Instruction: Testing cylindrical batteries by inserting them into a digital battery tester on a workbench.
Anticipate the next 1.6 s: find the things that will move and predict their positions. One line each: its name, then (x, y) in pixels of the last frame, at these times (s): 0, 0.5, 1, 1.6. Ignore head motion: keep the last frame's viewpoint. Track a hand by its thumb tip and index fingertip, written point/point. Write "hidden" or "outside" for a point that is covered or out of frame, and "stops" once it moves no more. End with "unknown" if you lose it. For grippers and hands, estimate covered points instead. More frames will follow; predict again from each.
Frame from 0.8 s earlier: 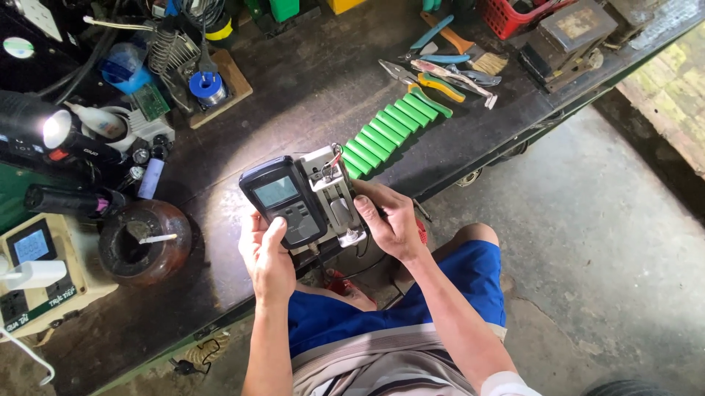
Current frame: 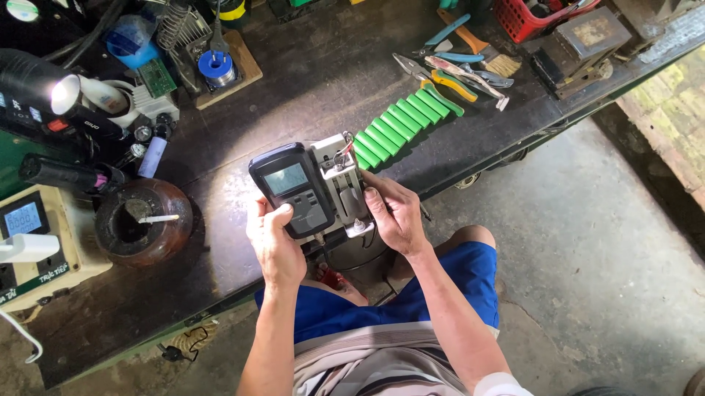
left hand: (290, 215)/(282, 195) (292, 215)/(284, 195) (296, 208)/(285, 190) (301, 201)/(288, 178)

